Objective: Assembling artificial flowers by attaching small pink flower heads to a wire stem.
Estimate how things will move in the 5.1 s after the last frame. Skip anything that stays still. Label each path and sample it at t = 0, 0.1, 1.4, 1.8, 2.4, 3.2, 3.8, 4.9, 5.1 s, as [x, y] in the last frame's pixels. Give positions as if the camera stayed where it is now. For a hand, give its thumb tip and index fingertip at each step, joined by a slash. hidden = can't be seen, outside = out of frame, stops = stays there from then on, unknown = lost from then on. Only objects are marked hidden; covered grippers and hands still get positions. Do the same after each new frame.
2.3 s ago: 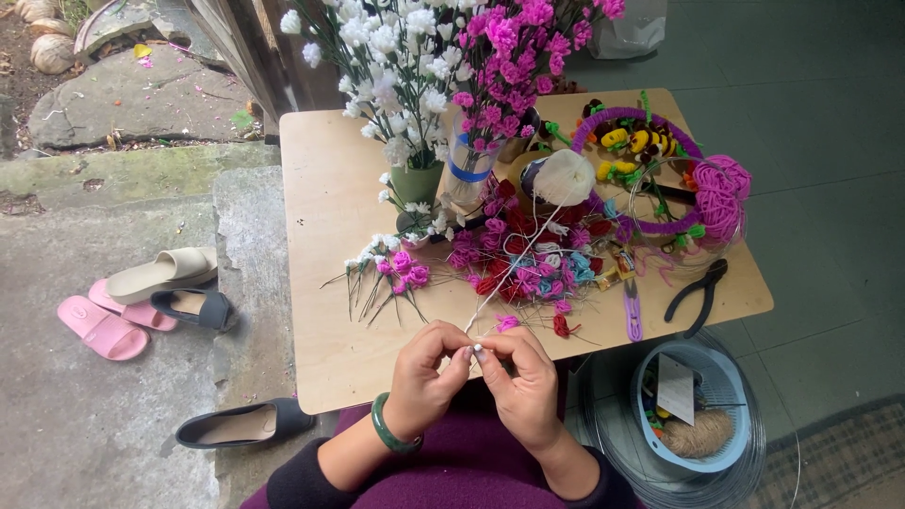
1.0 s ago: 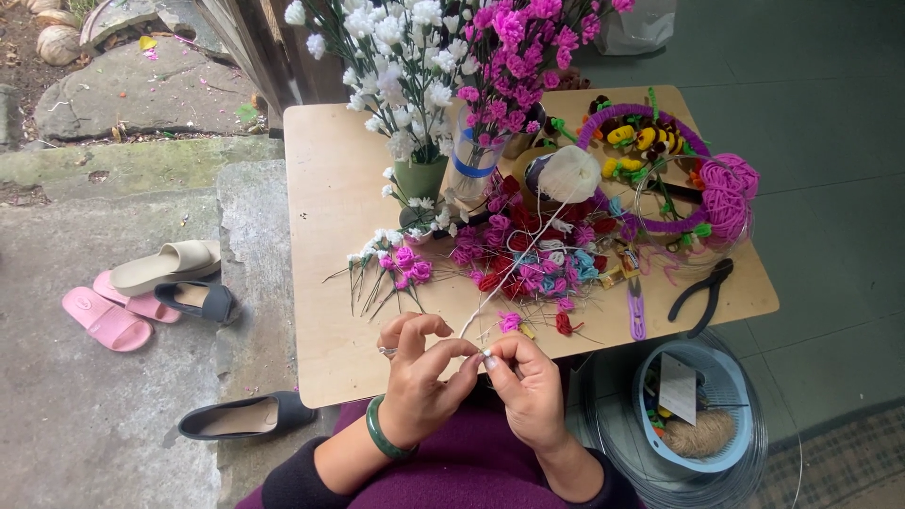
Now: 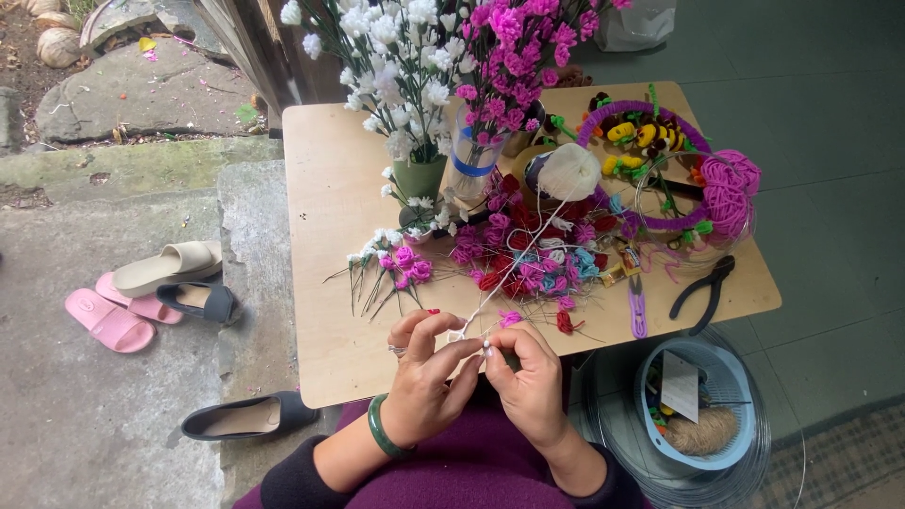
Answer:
small white yarn flower on thin wire: [485, 345] [485, 346] [478, 370] [478, 358] [484, 357] [468, 349] stops
left hand: [477, 357]/[485, 345] [478, 357]/[485, 347] [478, 375]/[478, 380] [472, 363]/[474, 365] [478, 364]/[473, 363] [458, 360]/[466, 351] [465, 356]/[469, 350] [459, 367]/[465, 357] [459, 367]/[466, 355]

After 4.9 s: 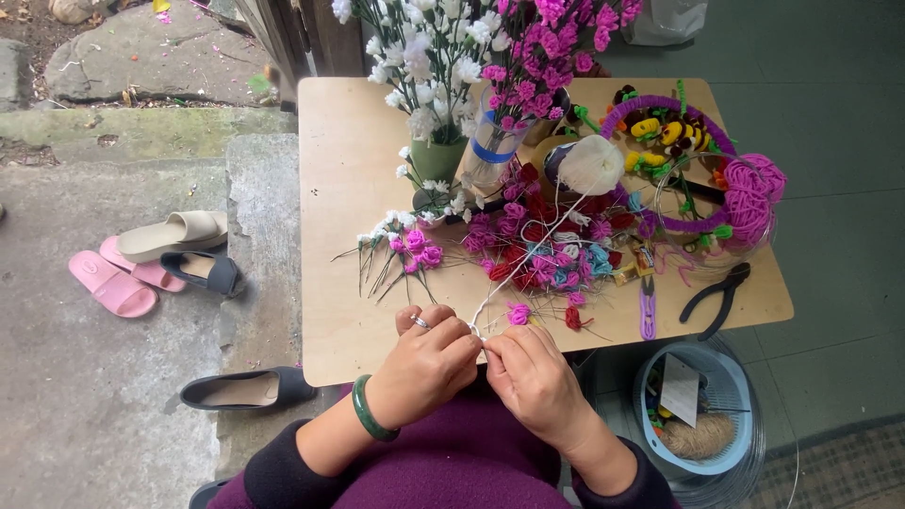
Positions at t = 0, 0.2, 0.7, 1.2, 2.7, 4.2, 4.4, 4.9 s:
small white yarn flower on thin wire: [481, 341] [482, 339] [494, 350] [480, 366] [484, 367] [473, 358] stops
left hand: [471, 357]/[478, 348] [471, 358]/[480, 346] [479, 366]/[480, 346] [483, 380]/[476, 362] [472, 363]/[483, 365] stops
right hand: [491, 355]/[485, 341] [491, 351]/[486, 335] [502, 359]/[497, 361] [492, 378]/[485, 375] [493, 367]/[502, 373] [481, 374]/[478, 370] [483, 366]/[476, 361] [471, 372]/[477, 374]

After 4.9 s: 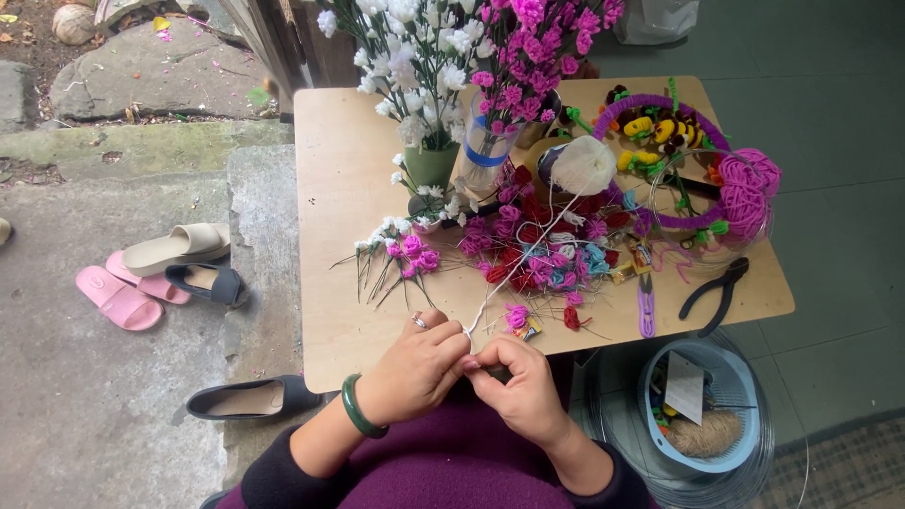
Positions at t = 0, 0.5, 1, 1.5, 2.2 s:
right hand: [469, 372]/[475, 374] [476, 369]/[470, 372] [476, 361]/[470, 359] [485, 360]/[484, 352] [473, 355]/[470, 347]

